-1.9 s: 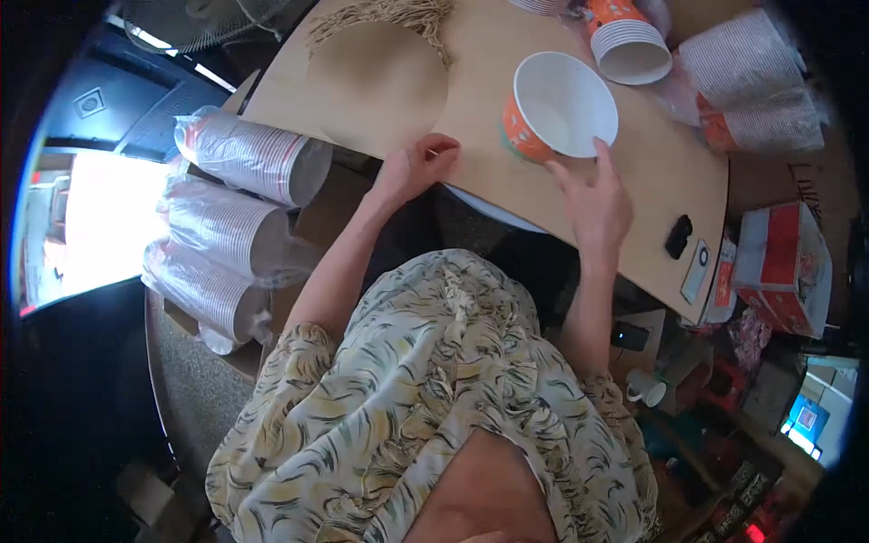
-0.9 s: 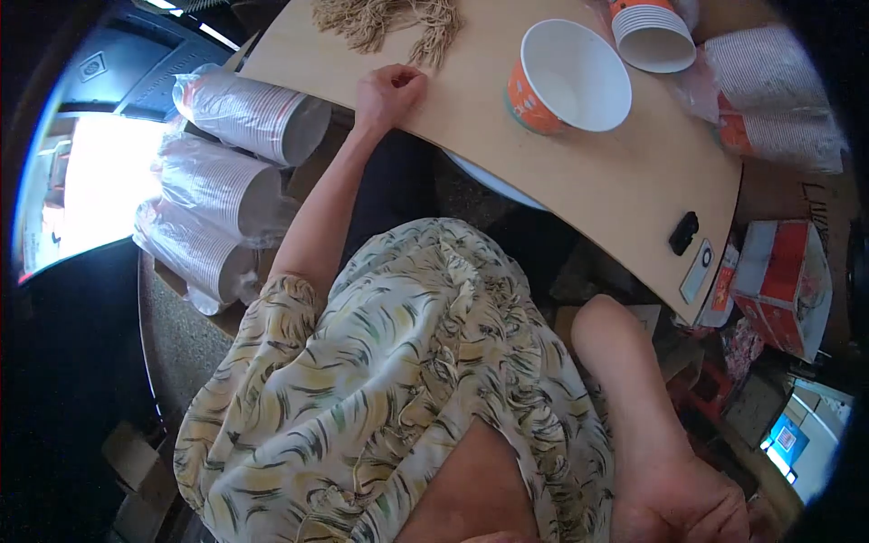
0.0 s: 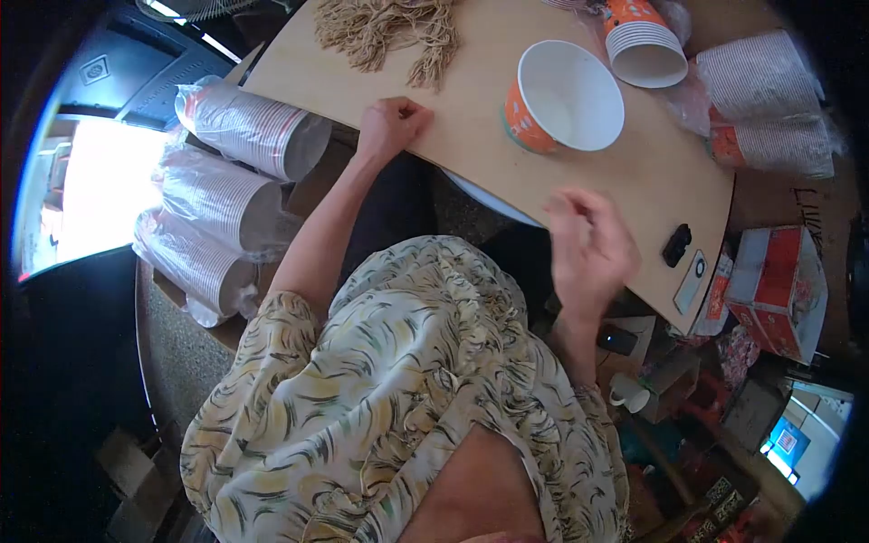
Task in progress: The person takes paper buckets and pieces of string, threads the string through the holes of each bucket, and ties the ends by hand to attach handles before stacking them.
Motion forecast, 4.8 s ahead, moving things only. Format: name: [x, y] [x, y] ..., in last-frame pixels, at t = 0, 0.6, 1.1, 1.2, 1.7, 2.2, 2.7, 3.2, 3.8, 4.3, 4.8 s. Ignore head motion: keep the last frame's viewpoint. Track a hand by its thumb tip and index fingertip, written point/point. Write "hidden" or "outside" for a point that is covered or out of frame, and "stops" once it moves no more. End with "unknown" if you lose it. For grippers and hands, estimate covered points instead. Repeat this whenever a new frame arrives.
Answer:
orange paper bucket with white interior: [563, 98] [563, 98] [563, 98] [563, 98] [545, 97] [548, 100] [551, 100] [554, 101] [556, 104] [561, 107] [579, 117]
piece of tan string: [414, 111] [481, 207] [573, 225] [716, 271] [582, 147] [574, 143] [573, 161] [572, 163] [571, 164] [574, 166] [575, 194]
left hand: [426, 114]/[420, 115] [473, 228]/[468, 220] [535, 152]/[547, 141] [549, 129]/[565, 115] [547, 119]/[547, 107] [555, 131]/[556, 121] [555, 151]/[561, 139] [553, 151]/[557, 143] [548, 153]/[557, 143] [548, 157]/[557, 149] [567, 191]/[586, 175]
right hand: [557, 201]/[563, 192] [489, 209]/[489, 198] [670, 257]/[674, 252] [713, 271]/[716, 266] [579, 154]/[584, 160] [569, 149]/[574, 157] [572, 168]/[571, 172] [576, 172]/[570, 175] [574, 167]/[570, 173] [579, 169]/[575, 174] [579, 201]/[576, 206]

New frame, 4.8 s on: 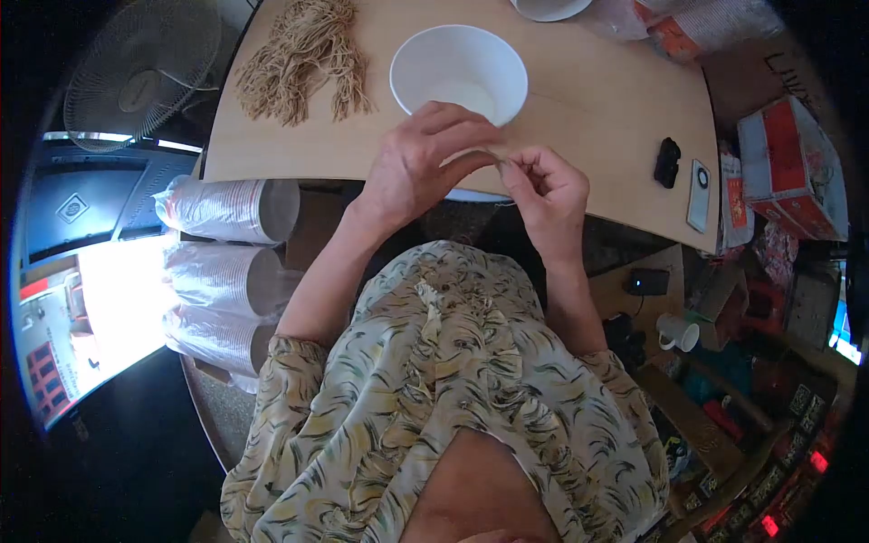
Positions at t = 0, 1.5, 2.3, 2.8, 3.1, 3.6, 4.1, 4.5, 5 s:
orange paper bucket with white interior: [459, 81] [465, 81] [469, 86] [474, 87] [477, 86] [430, 73] [407, 74] stops
piece of tan string: [494, 157] [492, 131] [492, 133] [519, 140] [514, 127] [494, 99] [490, 107] [512, 111] [525, 108]
left hand: [484, 158]/[493, 134] [469, 127]/[463, 112] [480, 140]/[480, 129] [492, 140]/[502, 129] [489, 139]/[503, 127] [444, 122]/[443, 116] [421, 123]/[418, 116] [522, 85]/[526, 99] [523, 99]/[516, 115]
right hand: [503, 163]/[504, 168] [496, 143]/[498, 145] [494, 140]/[497, 143] [528, 139]/[539, 125] [516, 131]/[519, 121] [522, 79]/[518, 80] [549, 106]/[545, 102] [551, 114]/[540, 104] [552, 101]/[540, 99]

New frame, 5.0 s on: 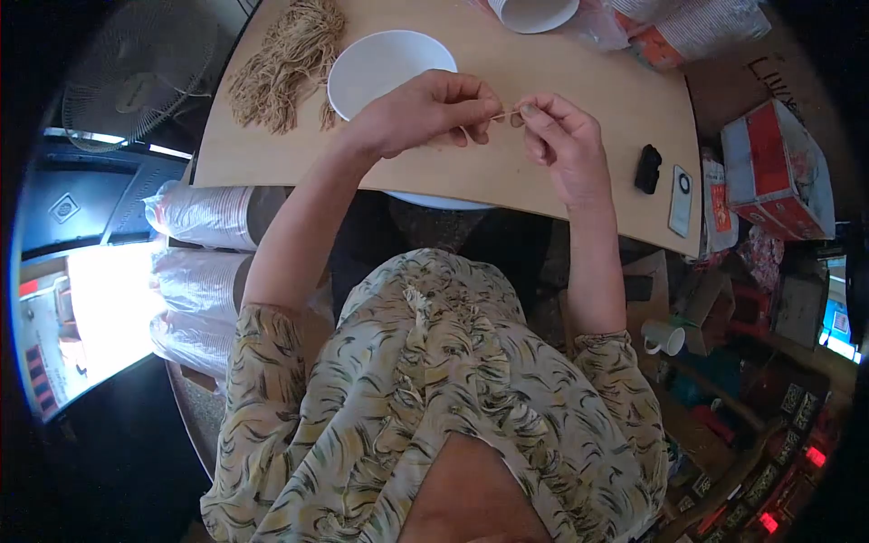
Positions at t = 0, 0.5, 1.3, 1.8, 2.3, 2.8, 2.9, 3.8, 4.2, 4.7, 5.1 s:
piece of tan string: [502, 115] [521, 119] [496, 122] [479, 116] [459, 118] [451, 121] [455, 118] [466, 123] [464, 123] [457, 134] [462, 138]
left hand: [500, 106]/[495, 123] [507, 118]/[504, 127] [471, 131]/[485, 122] [464, 125]/[466, 106] [443, 123]/[443, 108] [438, 115]/[446, 110] [441, 117]/[447, 112] [454, 129]/[455, 120] [452, 125]/[454, 121] [450, 134]/[450, 128] [450, 138]/[447, 135]
right hand: [528, 108]/[518, 107] [542, 114]/[528, 114] [518, 110]/[509, 122] [487, 108]/[484, 115] [480, 110]/[477, 113] [461, 132]/[464, 118] [460, 130]/[463, 119] [474, 118]/[469, 123] [487, 105]/[478, 108] [464, 130]/[459, 127] [472, 135]/[469, 134]

